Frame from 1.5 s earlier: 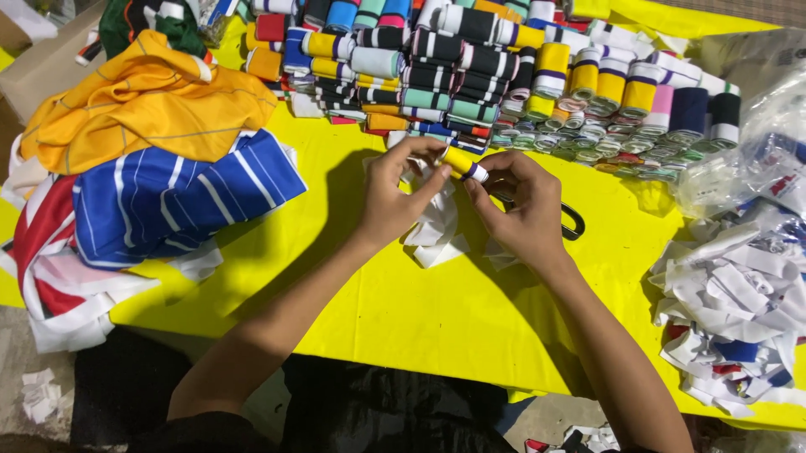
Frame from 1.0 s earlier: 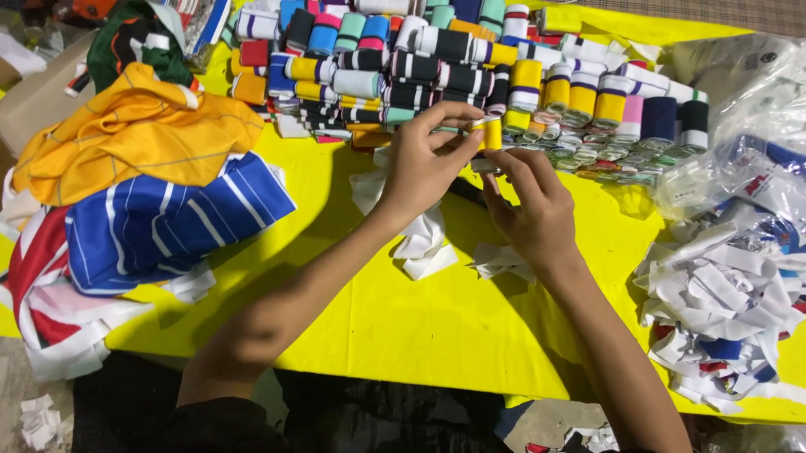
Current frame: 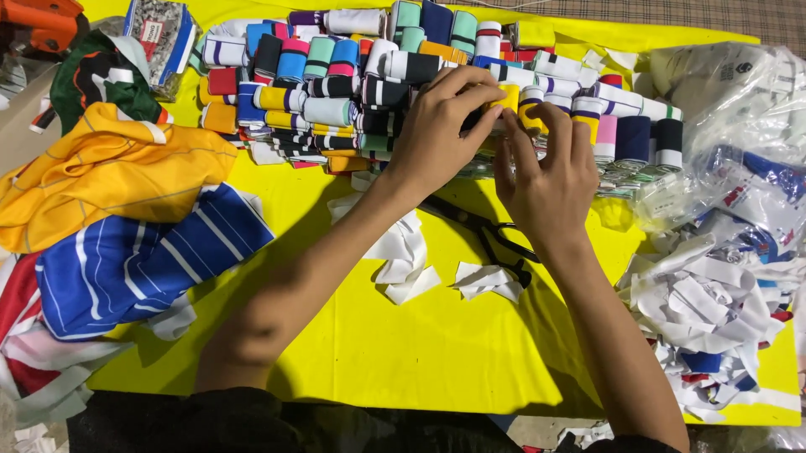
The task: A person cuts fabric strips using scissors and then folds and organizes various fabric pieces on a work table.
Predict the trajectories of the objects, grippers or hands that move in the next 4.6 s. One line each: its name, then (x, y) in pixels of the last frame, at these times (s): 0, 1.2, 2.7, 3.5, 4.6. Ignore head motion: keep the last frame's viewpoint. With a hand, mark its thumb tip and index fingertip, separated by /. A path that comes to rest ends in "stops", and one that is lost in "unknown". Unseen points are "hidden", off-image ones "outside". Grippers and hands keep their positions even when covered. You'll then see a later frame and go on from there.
yellow fabric roll with white and navy trim: (506, 99) (506, 99) (493, 142) stops
bunch of white fabric strips: (398, 252) (398, 252) (388, 238) (392, 244) (418, 236)
black scissors: (476, 223) (476, 223) (453, 219) (468, 221) (486, 231)
left hand: (500, 109)/(504, 93) (490, 123)/(508, 94) (364, 231)/(359, 222) (393, 258)/(405, 251) (407, 237)/(414, 231)
right hand: (507, 129)/(507, 111) (497, 148)/(512, 111) (462, 251)/(468, 214) (475, 239)/(485, 216) (428, 246)/(428, 221)

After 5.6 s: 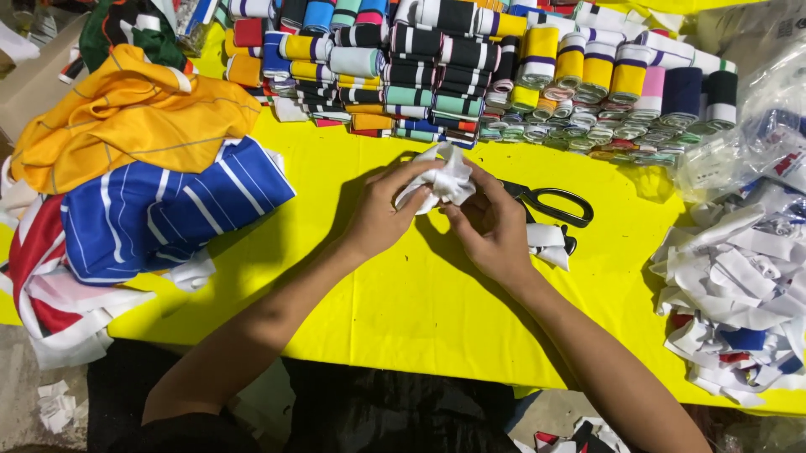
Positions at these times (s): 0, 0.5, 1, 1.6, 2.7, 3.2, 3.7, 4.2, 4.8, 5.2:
bunch of white fabric strips: (441, 179) (449, 195) (475, 275) (492, 274) (509, 270) (622, 277) outside outside outside outside
left hand: (425, 188)/(441, 163) (439, 204)/(440, 182) (466, 287)/(478, 250) (491, 264)/(499, 231) (488, 260)/(507, 253) (597, 277)/(620, 245) (803, 321)/outside (740, 282)/outside (770, 308)/(763, 259) (766, 335)/(792, 285)
right hand: (444, 209)/(453, 165) (459, 201)/(452, 185) (485, 283)/(477, 260) (501, 274)/(503, 245) (522, 286)/(524, 263) (606, 289)/(626, 266) outside outside outside outside

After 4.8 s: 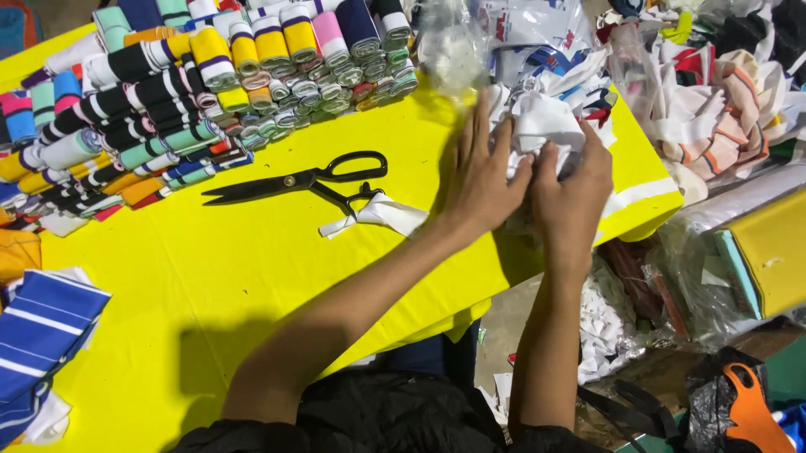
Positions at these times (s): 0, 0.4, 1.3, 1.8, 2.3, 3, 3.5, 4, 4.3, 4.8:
orange pinstriped fabric with white backing: (18, 254) (18, 254) (18, 254) (18, 254) (18, 254) outside outside (2, 363) (82, 316) (161, 286)
blue fabric with white stripes: (40, 346) (40, 346) (40, 346) (40, 346) (92, 317) (86, 362) (96, 355) (90, 375) (99, 354) (88, 350)
left hand: (532, 159)/(512, 121) (544, 182)/(538, 130) (519, 197)/(540, 141) (200, 263)/(200, 278) outside outside (41, 389)/(14, 391) outside (13, 398)/outside (60, 370)/outside
right hand: (550, 143)/(584, 121) (604, 125)/(597, 131) (551, 143)/(555, 136) (221, 254)/(253, 260) outside outside outside (34, 424)/(41, 396) (125, 337)/(110, 325) (244, 307)/(235, 285)

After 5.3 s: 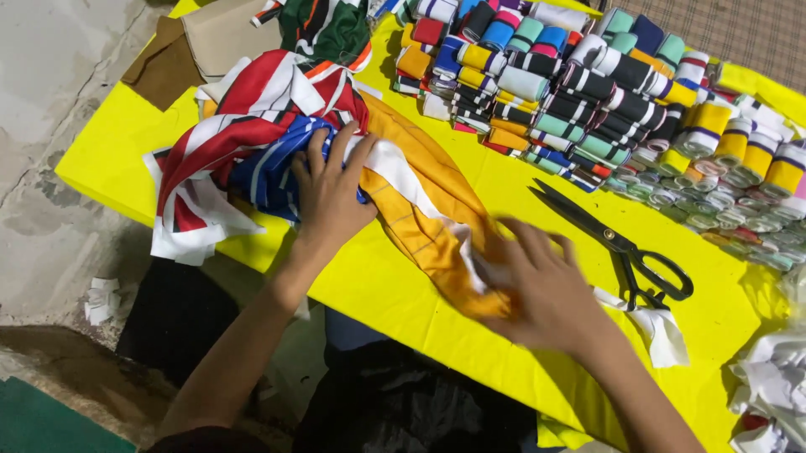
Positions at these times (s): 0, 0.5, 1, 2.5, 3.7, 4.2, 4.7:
orange pinstriped fabric with white backing: (435, 214) (430, 209) (435, 223) (450, 235) (546, 256) (519, 257) (584, 287)
blue fabric with white stripes: (290, 170) (279, 171) (267, 181) (248, 173) (279, 173) (305, 180) (305, 180)
left hand: (377, 203)/(375, 138) (354, 192)/(352, 108) (339, 184)/(310, 143) (356, 175)/(375, 153) (347, 165)/(348, 116) (477, 262)/(501, 234) (495, 238)/(523, 222)
right hand: (470, 321)/(486, 232) (367, 169)/(363, 148) (497, 249)/(507, 277) (399, 210)/(420, 167) (732, 262)/(747, 283) (533, 313)/(568, 245) (792, 336)/(805, 324)

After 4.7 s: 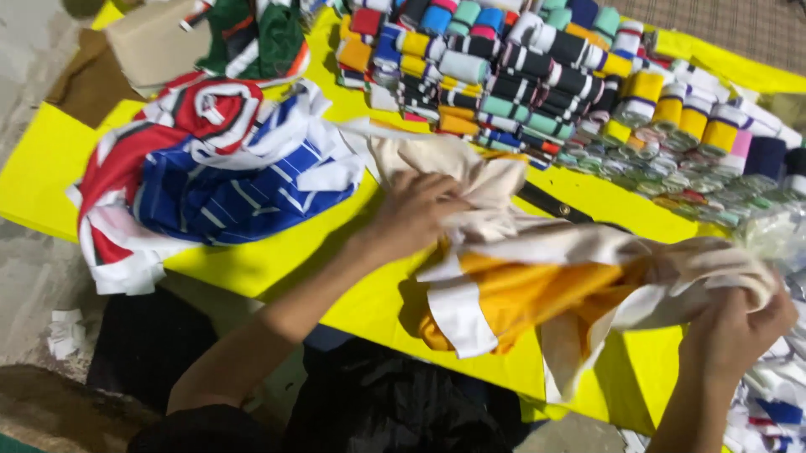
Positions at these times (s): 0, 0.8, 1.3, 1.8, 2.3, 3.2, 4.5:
orange pinstriped fabric with white backing: (542, 264) (516, 257) (517, 232) (475, 257) (485, 263) (494, 251) (491, 255)
left hand: (449, 224)/(475, 206) (476, 295)/(487, 192) (404, 152)/(422, 156) (356, 206)/(337, 169) (415, 179)/(411, 182) (398, 216)/(414, 128) (445, 248)/(462, 235)
right hand: (736, 291)/(748, 278) (553, 270)/(557, 248) (455, 346)/(475, 281) (639, 253)/(620, 244) (562, 256)/(574, 242) (583, 266)/(601, 260) (545, 262)/(542, 205)

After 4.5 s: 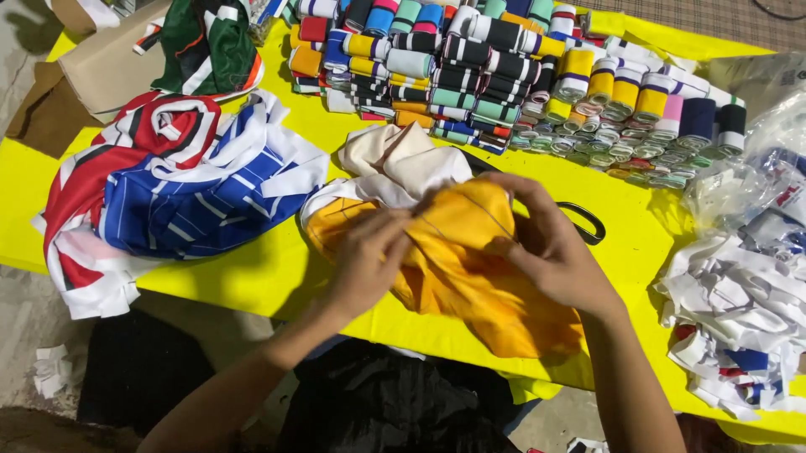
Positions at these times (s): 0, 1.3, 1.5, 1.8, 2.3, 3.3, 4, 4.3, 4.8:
orange pinstriped fabric with white backing: (447, 239) (414, 213) (410, 209) (413, 206) (440, 203) (409, 224) (205, 108) (154, 100) (172, 116)
red, white and black fabric: (111, 164) (111, 164) (111, 164) (111, 164) (111, 164) (111, 164) (111, 164) (111, 164) (50, 220)
left hand: (407, 238)/(422, 224) (382, 164)/(388, 170) (373, 145)/(374, 148) (448, 209)/(408, 130) (443, 190)/(449, 145) (412, 286)/(397, 188) (228, 193)/(117, 125) (84, 213)/(10, 193) (3, 245)/(29, 232)
right hand: (492, 238)/(482, 185) (493, 215)/(521, 159) (444, 274)/(478, 203) (514, 204)/(485, 205) (567, 189)/(549, 187) (436, 266)/(449, 225) (224, 164)/(212, 88) (173, 130)/(150, 69) (127, 265)/(87, 231)

